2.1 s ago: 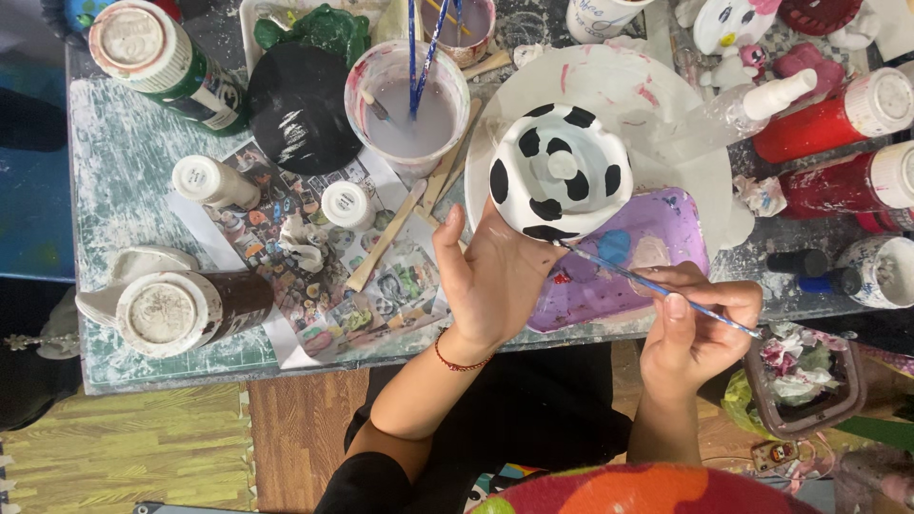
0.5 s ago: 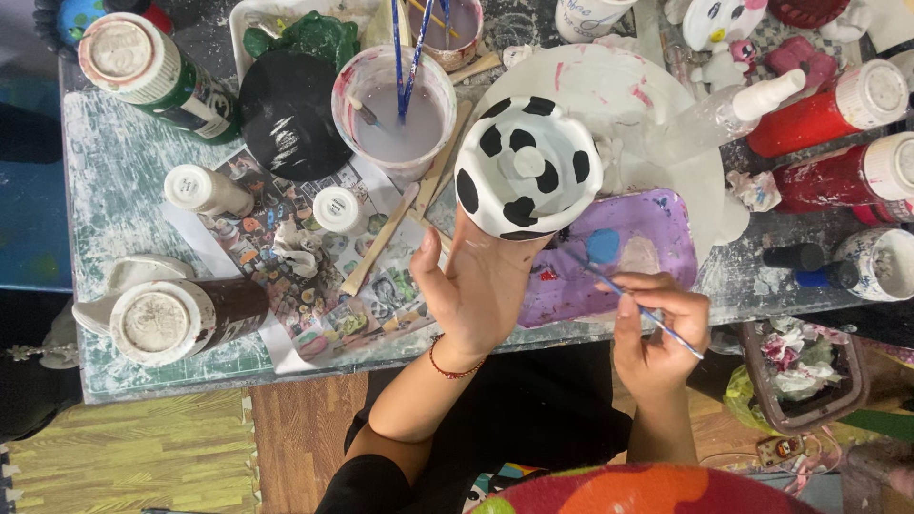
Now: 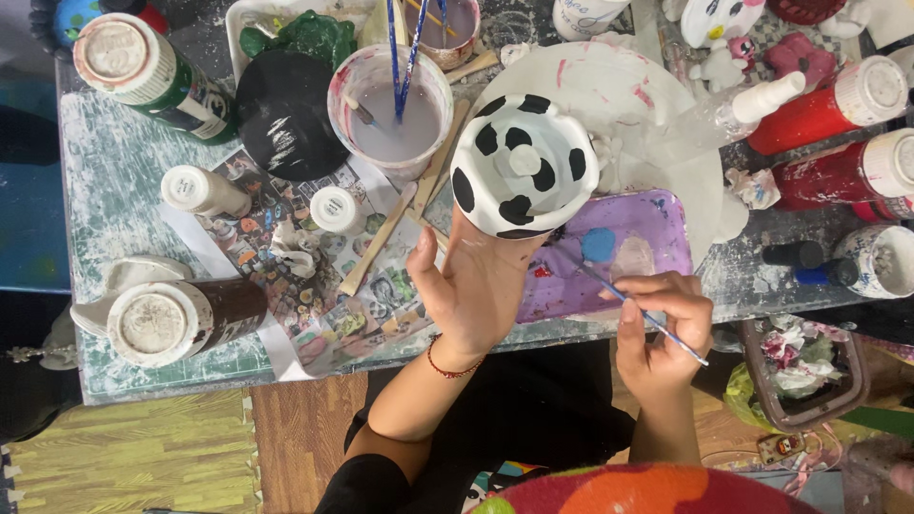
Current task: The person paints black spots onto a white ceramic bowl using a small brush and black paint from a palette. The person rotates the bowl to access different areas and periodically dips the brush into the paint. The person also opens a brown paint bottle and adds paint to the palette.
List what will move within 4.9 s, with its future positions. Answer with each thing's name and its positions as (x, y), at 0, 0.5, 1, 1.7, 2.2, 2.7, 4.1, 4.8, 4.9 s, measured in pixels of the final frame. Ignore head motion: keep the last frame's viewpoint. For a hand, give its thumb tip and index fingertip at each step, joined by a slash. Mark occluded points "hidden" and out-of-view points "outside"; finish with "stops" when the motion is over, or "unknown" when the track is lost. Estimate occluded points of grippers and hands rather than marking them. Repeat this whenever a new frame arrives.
speckled blue paintbrush: (633, 303) (636, 302) (635, 297) (663, 308) (669, 313) (644, 317) (632, 309) (628, 318) (629, 318)
purple plastic palette tray: (603, 256) (603, 256) (603, 256) (628, 254) (624, 255) (623, 256) (613, 258) (599, 261) (599, 261)
right hand: (629, 293)/(651, 293) (625, 290)/(648, 295) (628, 290)/(649, 296) (658, 300)/(684, 305) (661, 308)/(690, 306) (636, 311)/(662, 311) (628, 307)/(653, 304) (643, 331)/(680, 322) (643, 329)/(679, 321)

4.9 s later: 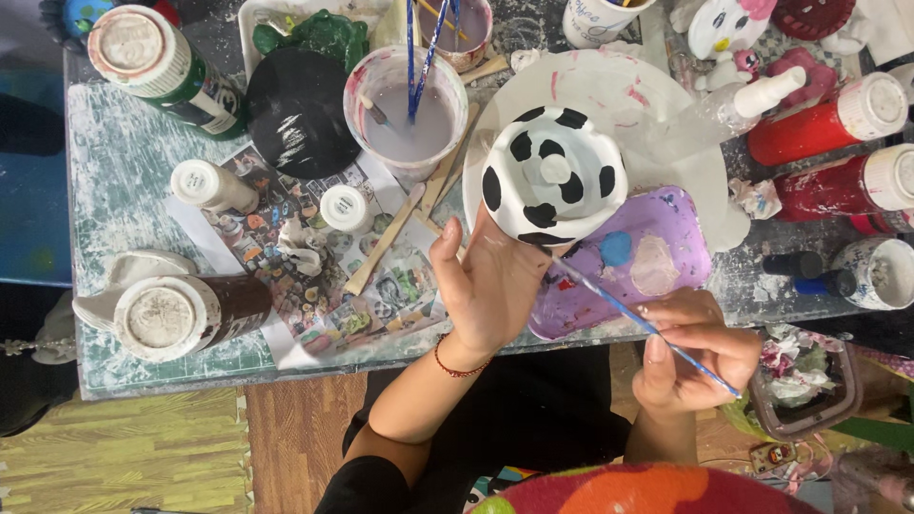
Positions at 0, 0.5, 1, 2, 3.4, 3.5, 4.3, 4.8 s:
white ceramic bowl with black spots: (554, 176) (557, 176) (526, 178) (328, 223) outside (26, 150) (75, 145) (72, 149)
speckled blue paintbrush: (641, 321) (651, 313) (675, 296) (497, 13) hidden hidden hidden hidden
left hand: (447, 220)/(528, 152) (447, 214)/(535, 151) (410, 233)/(501, 152) (231, 262)/(353, 170) outside/(56, 135) outside/(79, 134) (17, 192)/(92, 171) outside/(59, 207)
right hand: (655, 333)/(692, 325) (682, 325)/(710, 318) (694, 292)/(720, 299) (486, 22)/outside outside outside outside outside

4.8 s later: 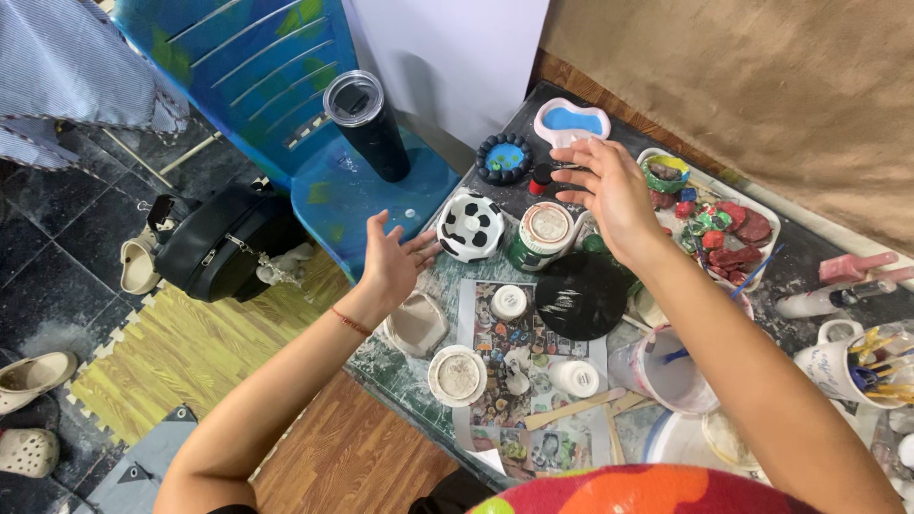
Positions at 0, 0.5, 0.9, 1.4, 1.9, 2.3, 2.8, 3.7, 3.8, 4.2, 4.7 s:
brown paint bottle: (458, 380) (458, 380) (458, 380) (458, 380) (458, 380) (458, 380) (476, 415) (518, 500) (559, 501) outside outside
white bottle cap: (457, 376) (457, 376) (457, 376) (457, 376) (457, 376) (457, 376) (481, 417) outside outside outside outside
left hand: (387, 215)/(400, 227) (438, 189)/(459, 185) (547, 101)/(526, 148) (658, 141)/(679, 138) (706, 237)/(724, 225) (714, 341)/(682, 316) (531, 424)/(550, 377) outside outside outside outside
right hand: (597, 142)/(577, 146) (527, 185)/(533, 188) (596, 124)/(569, 134) (729, 100)/(680, 88) (768, 170)/(683, 188) (892, 425)/(908, 411) (550, 498)/(569, 454) outside/(558, 431) outside/(603, 461) outside (542, 509)/outside

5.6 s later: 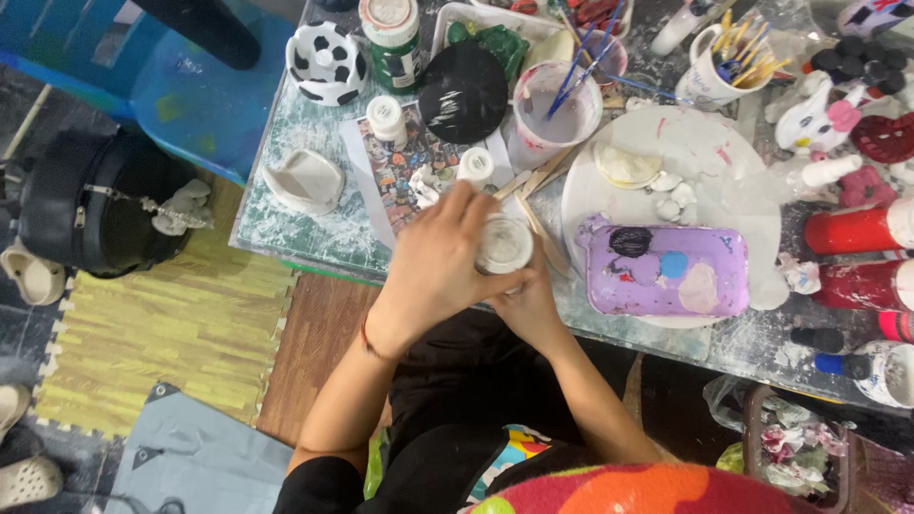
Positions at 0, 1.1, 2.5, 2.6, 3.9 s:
dark blue paintbrush: (578, 83) hidden hidden hidden (642, 30)
left hand: (524, 279)/(490, 209) (512, 377)/(527, 364) (511, 403)/(514, 398) (523, 389)/(529, 382) (605, 44)/(615, 18)
right hand: (477, 279)/(511, 226) (520, 366)/(530, 349) (532, 403)/(531, 384) (545, 385)/(541, 361) outside

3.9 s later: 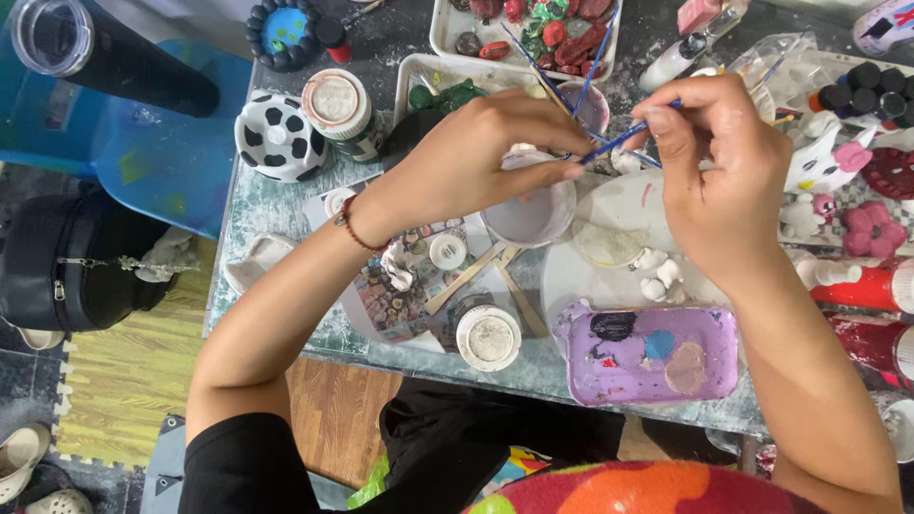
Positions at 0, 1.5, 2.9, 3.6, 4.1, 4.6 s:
thin blue paintbrush: (596, 60) (591, 83) (705, 113) (578, 428) (590, 489) outside
dark blue paintbrush: (626, 136) (563, 172) stops
crumpled white tissue: (398, 264) (398, 264) hidden hidden (517, 439) (413, 393)
left hand: (576, 182)/(588, 148) (528, 60)/(510, 18) (460, 226)/(468, 203) (411, 311)/(404, 290) outside/(512, 459) (466, 454)/(474, 440)
right hand: (656, 106)/(663, 105) (593, 56)/(612, 54) (726, 114)/(724, 116) (613, 450)/(608, 425) (638, 505)/(621, 485) outside

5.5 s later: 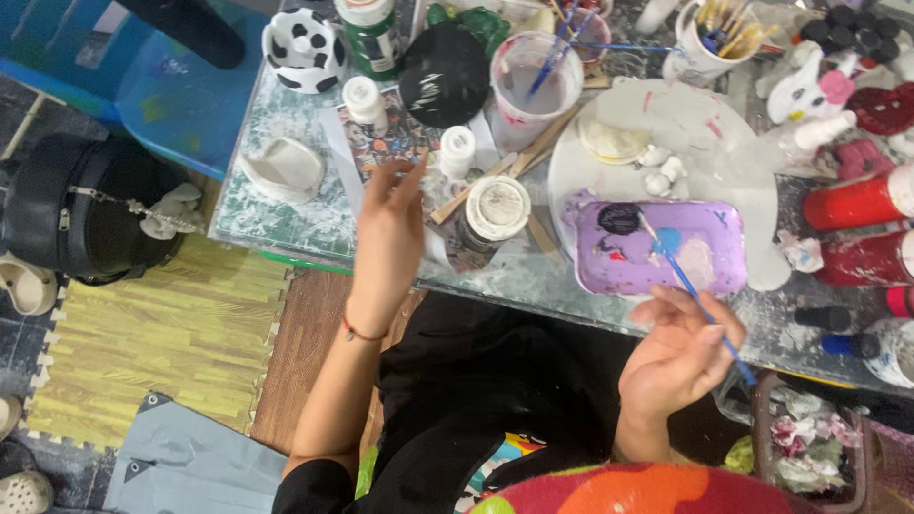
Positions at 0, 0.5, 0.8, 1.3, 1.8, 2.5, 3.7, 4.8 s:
brown paint bottle: (481, 233) (482, 227) (486, 238) (486, 242) (494, 243) (496, 249) (505, 246) (520, 241)
white bottle cap: (498, 207) (493, 213) (503, 225) (508, 230) (514, 229) (514, 234) (634, 216) (639, 142)
round bottle seal: hidden hidden hidden hidden hidden hidden (521, 235) (531, 209)
thin blue paintbrush: (693, 293) (535, 201) (535, 201) (520, 209) (526, 211) (522, 219) (719, 216) (722, 195)
crumpled white tissue: (419, 205) (418, 186) stops
left hand: (419, 194)/(426, 153) (505, 245)/(466, 185) (500, 265)/(486, 198) (494, 271)/(500, 204) (501, 273)/(505, 205) (509, 276)/(499, 211) (513, 268)/(515, 244) (518, 227)/(516, 213)
right hand: (717, 331)/(702, 305) (456, 240)/(515, 216) (484, 254)/(526, 224) (494, 261)/(518, 219) (507, 262)/(527, 215) (510, 266)/(519, 227) (620, 250)/(704, 236) (713, 236)/(705, 217)

